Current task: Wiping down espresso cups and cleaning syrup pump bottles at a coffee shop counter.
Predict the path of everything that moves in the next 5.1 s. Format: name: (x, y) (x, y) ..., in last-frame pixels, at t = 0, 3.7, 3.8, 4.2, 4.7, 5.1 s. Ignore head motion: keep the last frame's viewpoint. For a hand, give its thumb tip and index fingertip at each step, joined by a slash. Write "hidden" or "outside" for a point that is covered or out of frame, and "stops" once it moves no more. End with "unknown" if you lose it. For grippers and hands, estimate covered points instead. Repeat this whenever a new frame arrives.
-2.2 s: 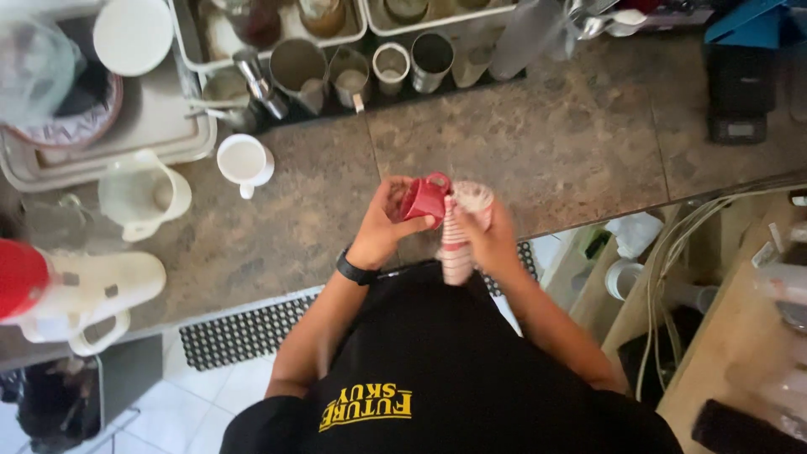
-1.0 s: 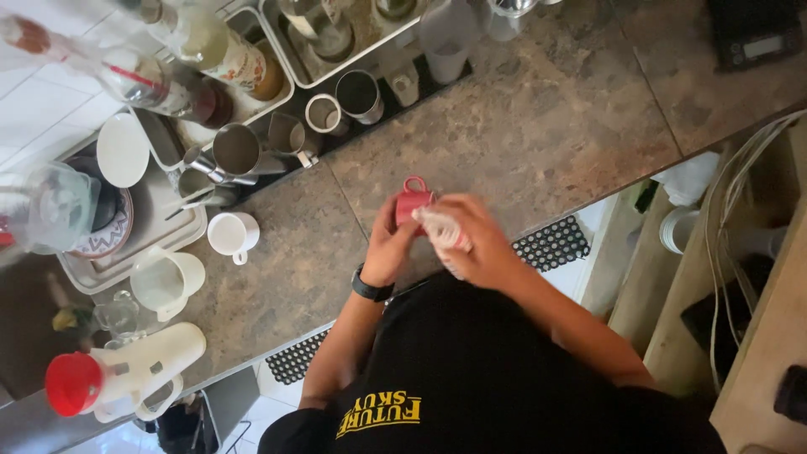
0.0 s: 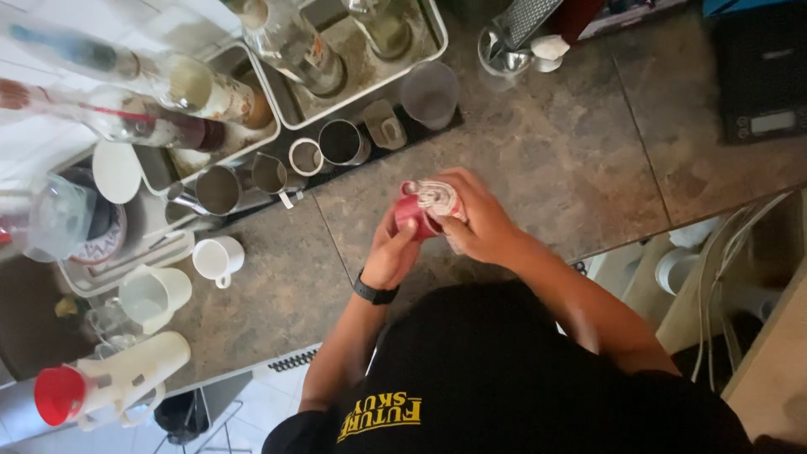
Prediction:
red and white checked cloth: (439, 201) hidden (442, 245) (442, 245) (465, 230) (504, 261)

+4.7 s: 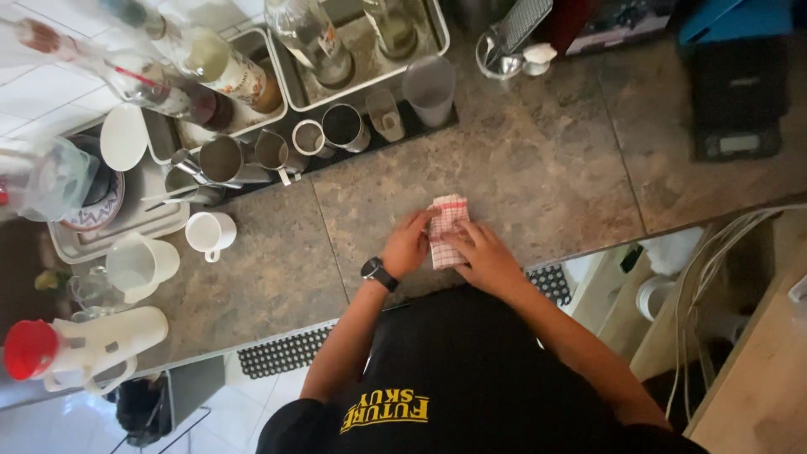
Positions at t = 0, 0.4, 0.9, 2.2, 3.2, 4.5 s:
red and white checked cloth: (448, 231) (479, 259) (551, 276) (658, 139) (602, 175) (630, 54)
left hand: (421, 238)/(438, 214) (456, 256)/(455, 230) (483, 240)/(493, 231) (458, 223)/(455, 192) (454, 217)/(452, 188) (464, 215)/(459, 185)
right hand: (455, 265)/(446, 239) (491, 229)/(481, 250) (515, 266)/(511, 256) (563, 160)/(572, 121) (528, 197)/(543, 155) outside

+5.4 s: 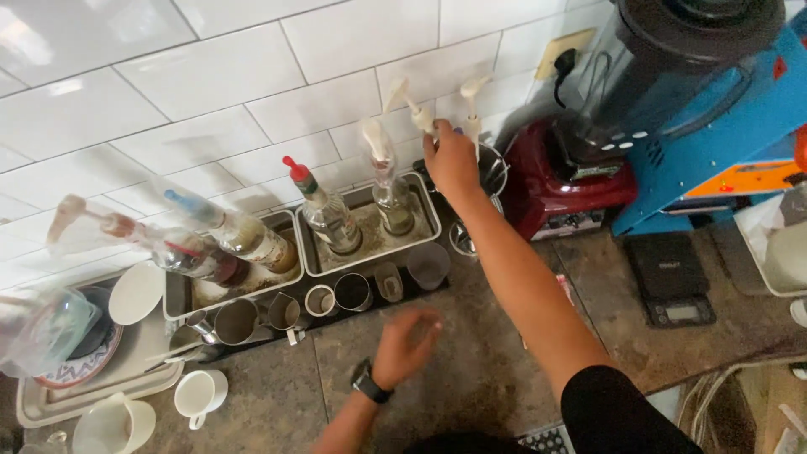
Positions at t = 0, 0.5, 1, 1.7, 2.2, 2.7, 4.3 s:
white syrup pump with long tube: (424, 122) (439, 108) (456, 104) (451, 99) (450, 99) (477, 93) (449, 99)
white syrup pump with long tube: (472, 124) (472, 124) (490, 119) (476, 121) (481, 117) (505, 112) (488, 111)
purple-handled utensil: (456, 132) (481, 115) (487, 126) stops
left hand: (437, 328)/(437, 318) (457, 141)/(427, 118) (461, 102)/(447, 87) (458, 102)/(444, 88) (454, 103)/(438, 90) (485, 110)/(462, 92) (455, 115)/(423, 90)
right hand: (427, 138)/(436, 125) (450, 117)/(447, 121) (478, 124)/(484, 108) (463, 126)/(472, 114) (475, 127)/(482, 105) (488, 140)/(517, 114) (635, 368)/(634, 352)

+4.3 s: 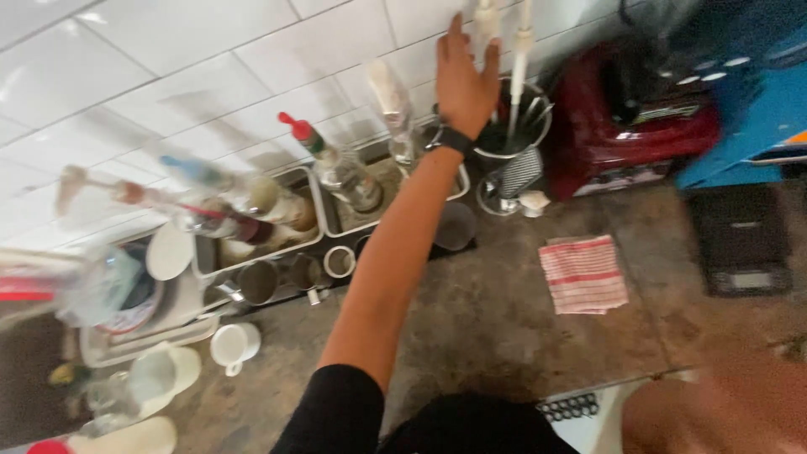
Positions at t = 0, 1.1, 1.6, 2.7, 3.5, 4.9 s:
red and white checked cloth: (583, 275) (587, 263) (588, 266) (588, 262) (580, 270) (492, 318)
white syrup pump with long tube: (488, 25) outside (514, 83) (502, 18) (480, 32) (480, 32)
left hand: (495, 46)/(457, 15) outside outside (507, 43)/(493, 38) (564, 215)/(556, 180) (357, 360)/(336, 328)
right hand: (677, 363)/(679, 345) (549, 262)/(571, 238) (549, 263)/(572, 237) (552, 259)/(574, 236) (537, 259)/(589, 238) (484, 330)/(492, 299)

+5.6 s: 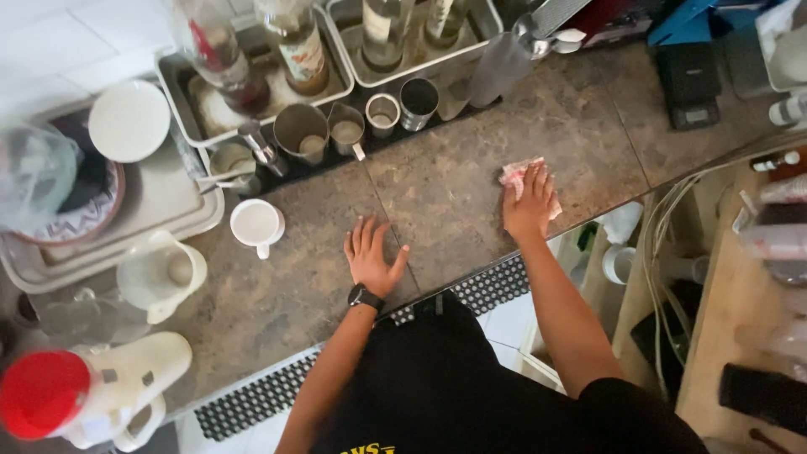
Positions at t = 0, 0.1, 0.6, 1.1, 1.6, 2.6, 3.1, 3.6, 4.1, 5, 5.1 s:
red and white checked cloth: (528, 185) (508, 190) (506, 176) outside outside outside outside outside outside outside outside
clear glass bottle with white pump: (444, 19) (444, 19) (444, 19) (444, 19) outside outside outside outside outside outside outside
left hand: (410, 247)/(391, 224) (410, 248)/(394, 225) (433, 181)/(436, 183) outside outside outside outside outside outside outside outside
right hand: (507, 187)/(532, 165) (489, 192)/(511, 168) (502, 190)/(499, 169) outside outside outside outside outside outside outside outside

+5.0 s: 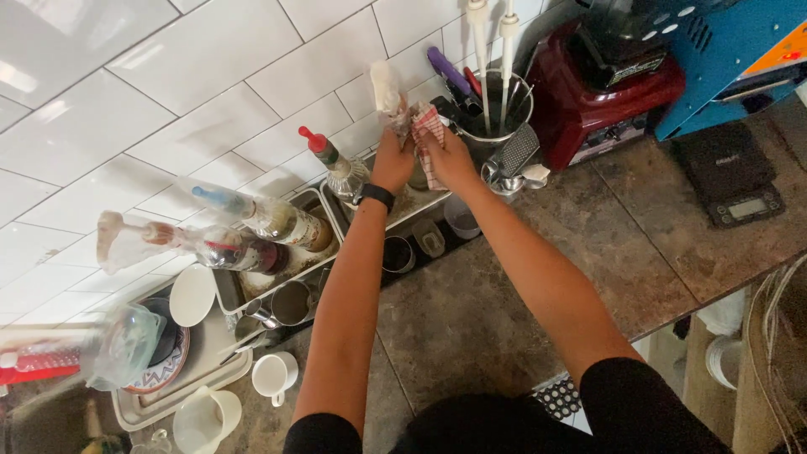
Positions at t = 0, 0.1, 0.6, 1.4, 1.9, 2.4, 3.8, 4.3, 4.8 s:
red and white checked cloth: (429, 136) (428, 138) (433, 135) (435, 129) (436, 132) (454, 160) (359, 167) (356, 164) (363, 156)
left hand: (411, 137)/(394, 125) (411, 131)/(396, 124) (419, 145)/(403, 123) (417, 137)/(391, 125) (420, 140)/(399, 125) (406, 190)/(398, 186) (344, 168)/(328, 153) (344, 171)/(333, 153) (345, 168)/(338, 146)
right hand: (422, 133)/(421, 130) (422, 136)/(424, 131) (427, 128)/(421, 125) (427, 116)/(429, 117) (428, 124)/(430, 125) (437, 149)/(442, 156) (347, 147)/(350, 144) (343, 152)/(361, 144) (363, 150)/(356, 150)

